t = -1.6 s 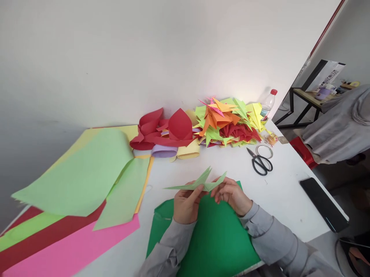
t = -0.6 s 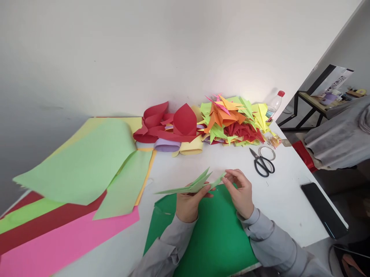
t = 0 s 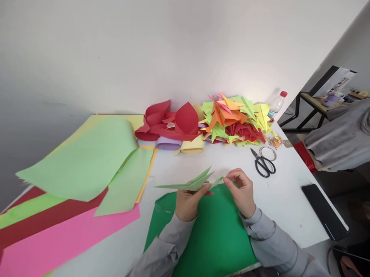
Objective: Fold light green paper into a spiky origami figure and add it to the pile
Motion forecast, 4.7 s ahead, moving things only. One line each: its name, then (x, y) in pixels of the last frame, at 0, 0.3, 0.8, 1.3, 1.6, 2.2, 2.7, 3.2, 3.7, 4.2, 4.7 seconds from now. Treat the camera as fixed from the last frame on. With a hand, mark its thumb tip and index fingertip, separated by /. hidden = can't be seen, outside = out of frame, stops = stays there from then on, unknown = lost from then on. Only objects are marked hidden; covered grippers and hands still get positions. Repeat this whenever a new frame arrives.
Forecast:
light green origami figure: (195, 185) (196, 184) (192, 182) (192, 182) (194, 185) (196, 186) (196, 186) (198, 187) (198, 185) (196, 184) (198, 196)
left hand: (210, 185)/(207, 182) (211, 185)/(207, 183) (208, 183)/(205, 182) (207, 183)/(204, 182) (210, 186)/(207, 184) (213, 188)/(211, 183) (212, 188)/(209, 185) (213, 189)/(211, 186) (213, 189)/(210, 188) (210, 186)/(207, 185) (211, 194)/(212, 193)
right hand: (225, 179)/(227, 180) (221, 184)/(225, 182) (220, 191)/(211, 196) (217, 196)/(208, 197) (221, 188)/(217, 187) (223, 180)/(228, 181) (217, 187)/(219, 190) (217, 187)/(220, 190) (217, 187)/(220, 193) (223, 181)/(221, 186) (219, 184)/(221, 188)

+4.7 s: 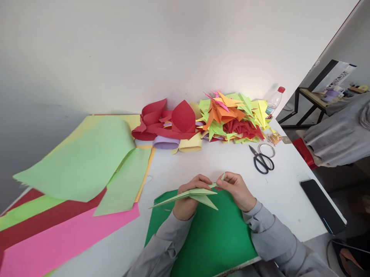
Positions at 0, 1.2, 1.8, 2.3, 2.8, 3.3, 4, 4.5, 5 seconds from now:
light green origami figure: (195, 194) (195, 190) (194, 190) (194, 190) (194, 189) (195, 189) (195, 188) (191, 186) (194, 186)
left hand: (208, 191)/(210, 191) (211, 189)/(208, 188) (210, 189)/(207, 187) (211, 189)/(207, 187) (211, 189)/(208, 187) (211, 189)/(208, 187) (212, 189)/(209, 187) (207, 187)/(203, 183) (210, 188)/(207, 186)

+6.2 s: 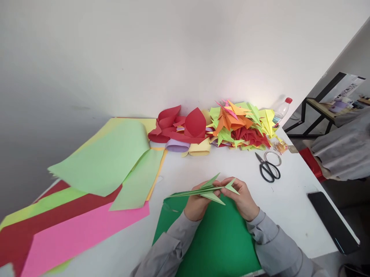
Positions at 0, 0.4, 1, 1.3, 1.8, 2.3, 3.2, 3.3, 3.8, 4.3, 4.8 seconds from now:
light green origami figure: (206, 191) (215, 194) (214, 185) (214, 186) (214, 188) (216, 187) (206, 184) (206, 187) (203, 186) (205, 183) (207, 184)
black scissors: (267, 168) (267, 168) (267, 168) (267, 168) (267, 168) (267, 168) (263, 164) (263, 165) (261, 204) (250, 226) (245, 226)
left hand: (219, 192)/(219, 185) (210, 184)/(223, 193) (223, 193)/(209, 206) (223, 193)/(210, 205) (223, 193)/(216, 202) (221, 191)/(220, 194) (216, 192)/(213, 191) (219, 195)/(211, 195) (217, 193)/(209, 193) stops
right hand: (221, 189)/(223, 185) (231, 187)/(231, 184) (233, 186)/(230, 179) (227, 193)/(226, 185) (230, 189)/(226, 186) (228, 190)/(223, 190) (265, 170)/(264, 164) (267, 172)/(266, 164) (262, 197)/(250, 198) (254, 214)/(229, 222) (249, 210)/(222, 221)

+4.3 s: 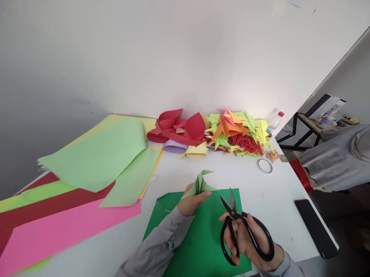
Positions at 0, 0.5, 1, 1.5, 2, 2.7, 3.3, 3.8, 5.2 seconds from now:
light green origami figure: (200, 185) (202, 185) (203, 186) (203, 192) (204, 196) stops
black scissors: (240, 225) (237, 224) (239, 227) (241, 229) (243, 234) (243, 237) (243, 238) (243, 239) (243, 243)
left hand: (212, 191)/(203, 195) (212, 192)/(204, 196) (213, 194)/(206, 198) (212, 198)/(206, 202) (214, 207)/(203, 210) (213, 208)/(204, 212) (213, 209)/(203, 213) (211, 210)/(206, 212) (212, 212)/(198, 211)
right hand: (246, 213)/(222, 222) (241, 208)/(215, 220) (242, 212)/(218, 223) (243, 216)/(220, 227) (245, 223)/(222, 235) (243, 224)/(221, 237) (243, 225)/(222, 242) (242, 226)/(223, 244) (241, 229)/(223, 248)

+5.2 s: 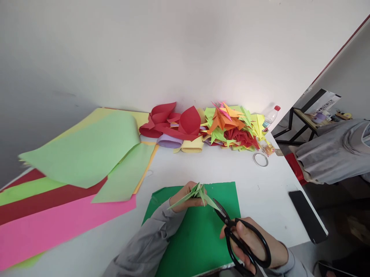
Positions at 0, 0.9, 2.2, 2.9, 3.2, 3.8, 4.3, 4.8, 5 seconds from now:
light green origami figure: (199, 192) (199, 191) hidden (205, 179) (208, 178) (211, 179) (208, 182) (208, 184) (208, 185)
black scissors: (237, 232) (237, 232) (244, 229) (240, 232) (234, 229) (230, 221) stops
right hand: (236, 219)/(218, 237) (235, 220)/(218, 241) (246, 214)/(225, 229) (251, 220)/(221, 227) (240, 218)/(215, 228) (231, 207)/(211, 219) (232, 209)/(212, 221) (232, 211)/(215, 220) (231, 213)/(216, 221)

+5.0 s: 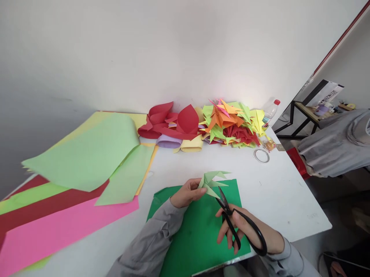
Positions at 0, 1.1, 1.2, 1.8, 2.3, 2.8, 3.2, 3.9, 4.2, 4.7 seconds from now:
light green origami figure: (208, 183) (204, 183) (205, 183) (204, 182) (203, 183) (203, 184) (202, 184) (201, 185) (201, 184) (196, 185)
black scissors: (234, 219) (232, 222) (232, 222) (232, 222) (232, 223) (232, 225) (232, 226) (232, 228) (232, 229) (230, 232)
left hand: (206, 191)/(210, 192) (206, 193)/(207, 194) (206, 194)/(207, 193) (205, 194)/(207, 193) (206, 196)/(207, 193) (206, 196)/(206, 194) (205, 196)/(206, 194) (204, 198)/(206, 193) (203, 198)/(206, 193) (201, 198)/(201, 193)
right hand: (232, 211)/(218, 219) (228, 214)/(217, 224) (229, 214)/(217, 225) (229, 216)/(216, 226) (229, 215)/(215, 228) (229, 215)/(216, 230) (229, 216)/(215, 232) (229, 218)/(214, 234) (229, 218)/(213, 236) (229, 223)/(214, 244)

